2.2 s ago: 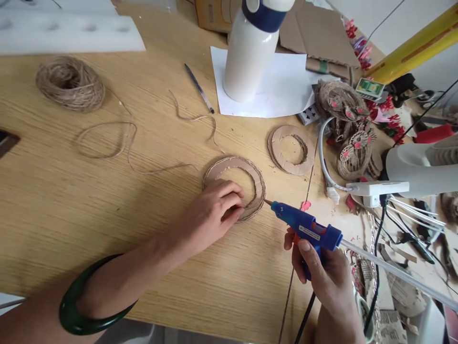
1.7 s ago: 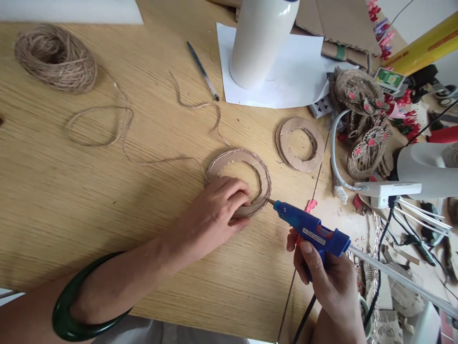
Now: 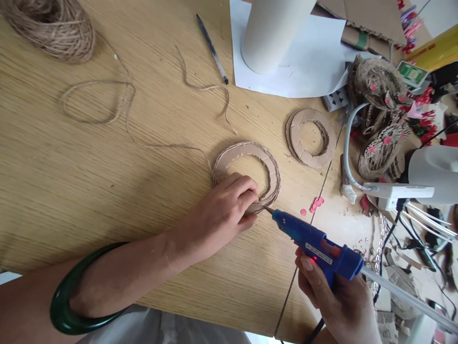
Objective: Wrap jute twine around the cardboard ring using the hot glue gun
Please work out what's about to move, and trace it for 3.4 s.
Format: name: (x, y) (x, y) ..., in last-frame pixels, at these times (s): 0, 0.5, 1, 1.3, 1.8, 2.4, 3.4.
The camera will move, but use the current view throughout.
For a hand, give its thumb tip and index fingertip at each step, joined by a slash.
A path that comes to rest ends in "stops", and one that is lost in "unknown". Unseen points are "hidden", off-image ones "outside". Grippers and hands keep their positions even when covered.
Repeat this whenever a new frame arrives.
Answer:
blue hot glue gun: (319, 247) (340, 245) (321, 235) (325, 235) (326, 230) (330, 231) (318, 243)
long jute twine strand: (130, 135) (129, 134) (132, 135) (134, 134) (134, 133) (136, 134) (138, 130)
left hand: (256, 209)/(260, 208) (254, 211)/(263, 208) (257, 211)/(261, 212) (257, 212)/(258, 215) (258, 212)/(259, 215) (258, 212)/(265, 200) (255, 212)/(256, 206)
right hand: (297, 263)/(295, 254) (316, 251)/(310, 252) (301, 245)/(296, 248) (304, 246)/(299, 247) (310, 240)/(301, 245) (312, 240)/(303, 249) (302, 255)/(296, 259)

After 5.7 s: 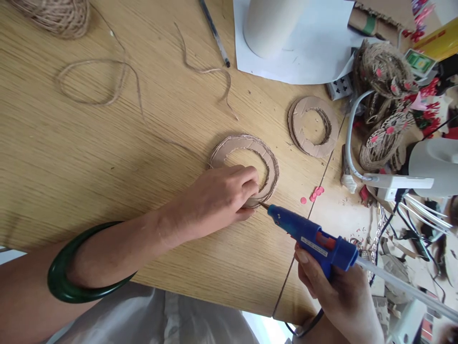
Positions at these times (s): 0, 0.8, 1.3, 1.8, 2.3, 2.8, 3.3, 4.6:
blue hot glue gun: (315, 240) (320, 233) (317, 239) (324, 234) (330, 228) (325, 228) (327, 225) (324, 235)
long jute twine strand: (142, 115) (143, 114) (143, 116) (144, 118) (143, 116) (149, 114) (151, 114) (152, 117)
left hand: (254, 205)/(251, 197) (253, 207)/(252, 197) (242, 207)/(246, 198) (248, 208)/(250, 199) (254, 199)/(255, 202) (255, 203)/(256, 203) (254, 200)/(255, 205) (258, 207)/(258, 204)

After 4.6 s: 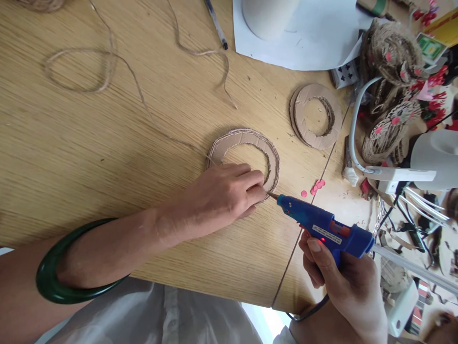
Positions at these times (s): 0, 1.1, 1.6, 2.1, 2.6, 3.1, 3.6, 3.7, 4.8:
blue hot glue gun: (326, 228) (339, 216) (325, 217) (317, 228) (324, 228) (315, 237) (316, 236) (316, 236) (329, 229)
long jute twine strand: (144, 103) (142, 107) (139, 106) (143, 115) stops
left hand: (259, 200)/(258, 197) (238, 199)/(238, 193) (240, 198)/(241, 194) (243, 198)/(241, 196) (243, 200)/(241, 197) (243, 203)/(240, 199) stops
right hand: (306, 241)/(304, 246) (321, 230)/(314, 242) (310, 228)/(312, 248) (299, 239)/(304, 254) (302, 237)/(306, 249) (297, 243)/(304, 256) (300, 242)/(305, 254) (298, 243)/(303, 254) (305, 238)/(311, 256)

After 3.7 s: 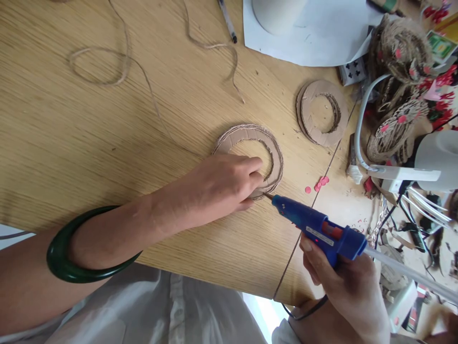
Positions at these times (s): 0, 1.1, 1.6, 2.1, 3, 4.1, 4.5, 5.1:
blue hot glue gun: (321, 229) (333, 223) (329, 220) (325, 219) (323, 217) (362, 188) (370, 195) (329, 227)
long jute twine strand: (157, 109) (155, 107) (158, 108) (156, 97) (154, 91) (146, 105) (146, 105) (147, 85)
right hand: (303, 236)/(307, 247) (310, 231)/(315, 249) (310, 231)/(311, 242) (310, 232)/(314, 248) (312, 227)/(313, 248) (346, 192)/(324, 195) (358, 199)/(331, 202) (319, 241)/(302, 239)

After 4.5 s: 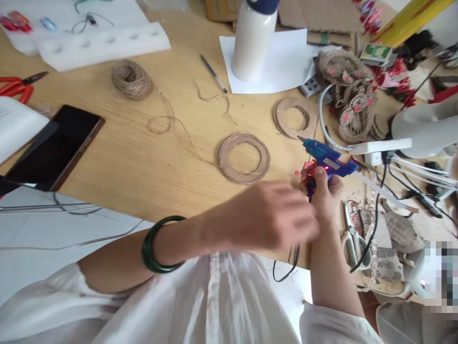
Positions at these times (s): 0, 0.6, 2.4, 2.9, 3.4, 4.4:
blue hot glue gun: (328, 160) (306, 186) (289, 185) (286, 200) (295, 199) (291, 191)
long jute twine strand: (188, 137) (187, 127) (181, 132) (182, 134) (182, 134) (186, 134)
left hand: (307, 234)/(296, 232) (241, 179)/(245, 175) (247, 188)/(249, 186) (247, 190)/(249, 186) (248, 189)/(249, 186) (247, 192)/(254, 186)
right hand: (320, 164)/(309, 173) (298, 192)/(294, 201) (276, 197)/(282, 214) (273, 203)/(277, 218) (281, 206)/(282, 218) (279, 199)/(283, 217)

